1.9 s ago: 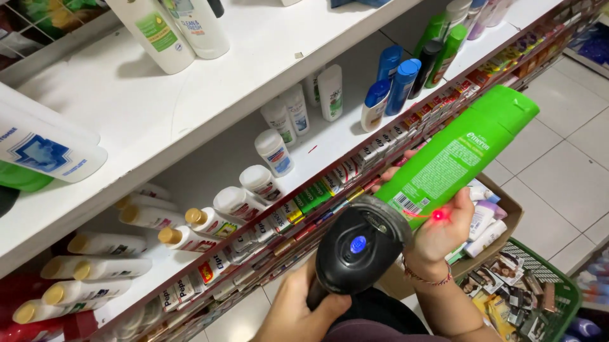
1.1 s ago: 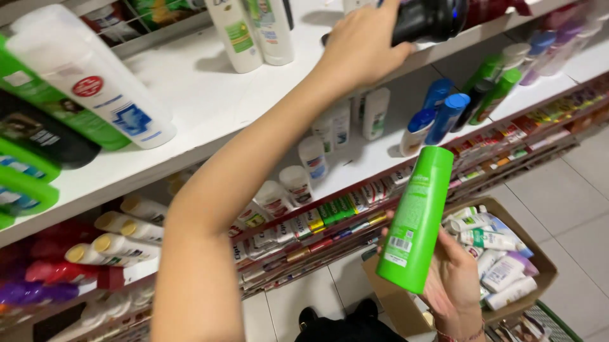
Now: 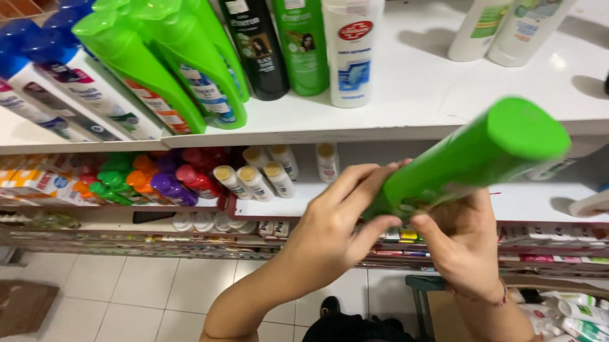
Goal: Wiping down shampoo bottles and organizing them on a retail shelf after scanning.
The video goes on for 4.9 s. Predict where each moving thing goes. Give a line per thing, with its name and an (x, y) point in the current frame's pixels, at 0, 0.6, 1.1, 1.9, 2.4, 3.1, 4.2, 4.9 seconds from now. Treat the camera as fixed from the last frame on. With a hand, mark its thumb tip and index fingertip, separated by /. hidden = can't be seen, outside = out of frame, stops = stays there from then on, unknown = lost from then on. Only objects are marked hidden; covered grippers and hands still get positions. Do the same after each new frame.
green Emeron shampoo bottle: (466, 163) (284, 50) (295, 35) (309, 21) hidden hidden hidden hidden
small white bottle with blue label: hidden hidden hidden hidden hidden hidden (608, 335) outside
left hand: (397, 220)/(394, 168) (291, 104)/(271, 69) (293, 87)/(277, 53) (389, 248)/(388, 225) (484, 335)/(478, 327) outside/(570, 334) (595, 335)/(600, 327) (598, 321)/(599, 313)
right hand: (411, 208)/(440, 154) (301, 96)/(316, 57) (312, 91)/(326, 51) (383, 223)/(407, 198) outside outside outside outside

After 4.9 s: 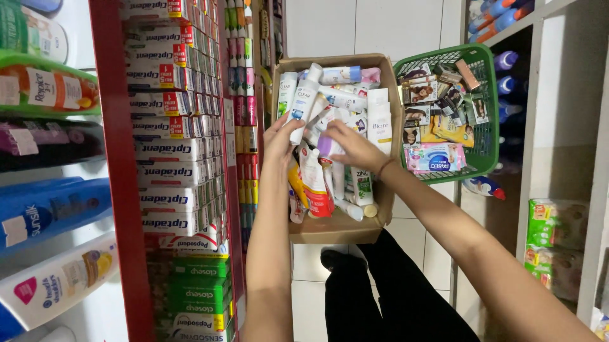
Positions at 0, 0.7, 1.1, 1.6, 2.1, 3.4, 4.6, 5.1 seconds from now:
white Pantene 2-in-1 bottle with gold cap: (364, 206) (364, 206) (364, 206) (364, 206) (364, 206) (364, 206) (352, 178) (359, 182)
small white bottle with blue label: (303, 105) (306, 114) hidden hidden hidden (326, 99) stops
white bottle with purple cap: (330, 143) (339, 155) (342, 175) (340, 180) (337, 186) (355, 109) (348, 105) (344, 106)
white and green Zinc shampoo bottle: hidden (377, 110) (372, 126) (382, 126) (337, 92) (363, 61) stops
white Biore bottle: (379, 122) (379, 122) (379, 122) (348, 113) (374, 87) stops
left hand: (302, 122)/(296, 110) (306, 138)/(296, 123) (323, 144)/(320, 125) (391, 132)/(366, 94) (350, 101)/(328, 79) (357, 182)/(368, 173) (335, 123)/(325, 106) (333, 128)/(323, 110)
right hand: (333, 156)/(325, 133) (364, 142)/(368, 118) (356, 176)/(345, 155) (340, 211)/(341, 198) (339, 199)/(339, 175) (370, 99)/(377, 86) (366, 177)/(354, 181) (384, 186)/(362, 182)

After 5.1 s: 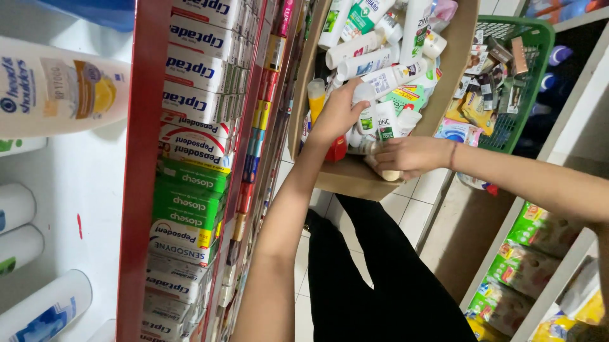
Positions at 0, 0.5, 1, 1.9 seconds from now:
white Pantene 2-in-1 bottle with gold cap: (383, 167) (410, 143) (356, 267) outside
white bottle with purple cap: (383, 84) (360, 116) stops
left hand: (366, 104)/(361, 81) (364, 157)/(375, 155) (357, 283)/(364, 259) outside
right hand: (403, 178)/(381, 169) (452, 140)/(437, 105) (380, 271)/(329, 217) (318, 310)/(270, 295)

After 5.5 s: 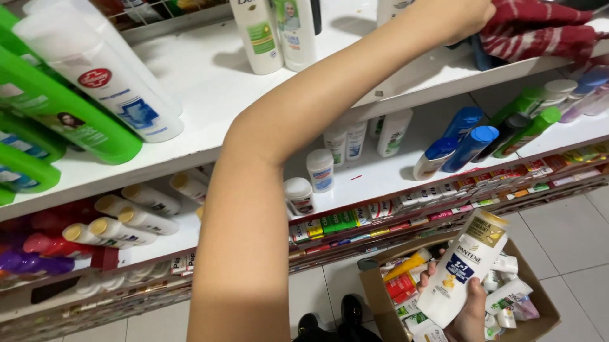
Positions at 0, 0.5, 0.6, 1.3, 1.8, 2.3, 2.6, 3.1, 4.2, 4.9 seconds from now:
white Pantene 2-in-1 bottle with gold cap: (462, 269) (470, 258) (470, 258) (413, 262) (353, 284) (352, 292) (344, 292) (365, 244) (397, 241) (350, 286)
blue cloth: (483, 55) (448, 134) (440, 151) (379, 288) (311, 246) (337, 247) (323, 244) (367, 286) (392, 306) (344, 233)
red checked cloth: (538, 30) (531, 32) (530, 32) (518, 34) stops
right hand: (471, 274)/(441, 252) (480, 264)/(447, 243) (479, 263)/(446, 242) (416, 280)/(405, 255) (382, 288)/(339, 289) (378, 287)/(330, 290) (370, 283)/(327, 285) (387, 272)/(349, 250) (410, 269)/(385, 234) (370, 294)/(340, 277)

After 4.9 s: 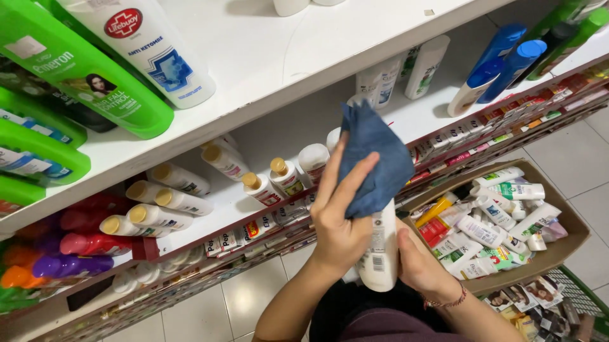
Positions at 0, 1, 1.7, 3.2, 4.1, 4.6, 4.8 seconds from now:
white Pantene 2-in-1 bottle with gold cap: (378, 223) (472, 216) (403, 228) (559, 190) (525, 134) (526, 156) (503, 138)
blue cloth: (373, 161) (364, 230) (412, 165) outside outside stops
red checked cloth: outside outside outside outside (558, 173) (490, 216) (453, 211)
left hand: (378, 194)/(367, 154) (357, 216)/(366, 211) (400, 198)/(418, 144) outside (584, 212)/(608, 113) (512, 249)/(497, 177) (478, 232)/(436, 171)
right hand: (401, 224)/(364, 218) (456, 254)/(439, 185) (417, 238)/(389, 219) (605, 187)/(539, 152) (545, 184)/(508, 144) (530, 183)/(480, 159) (537, 172)/(513, 132)

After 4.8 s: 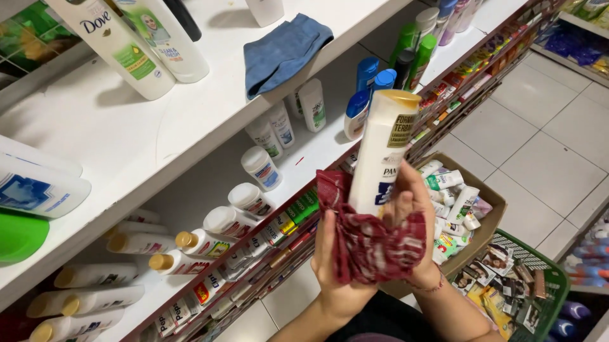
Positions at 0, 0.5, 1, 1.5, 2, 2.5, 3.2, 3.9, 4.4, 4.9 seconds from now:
black barcode scanner: outside outside outside outside outside outside (441, 187) outside outside hidden
white Pantene 2-in-1 bottle with gold cap: (383, 166) (373, 257) (492, 163) (482, 159) (482, 163) (488, 148) (471, 144) (423, 185) (363, 145) (47, 104)
red checked cloth: (371, 239) (401, 184) (412, 236) outside (315, 18) stops
left hand: (389, 258)/(338, 211) (419, 233)/(398, 162) (401, 259)/(408, 257) (385, 0)/outside outside outside (388, 219)/(381, 183) outside (345, 12)/outside outside
right hand: (411, 193)/(394, 156) (403, 235)/(371, 213) (515, 178)/(458, 163) (523, 156)/(452, 143) (528, 154)/(454, 145) (532, 143)/(466, 131) (511, 145)/(450, 135) (439, 189)/(407, 171) (371, 171)/(351, 136) (74, 146)/(26, 93)

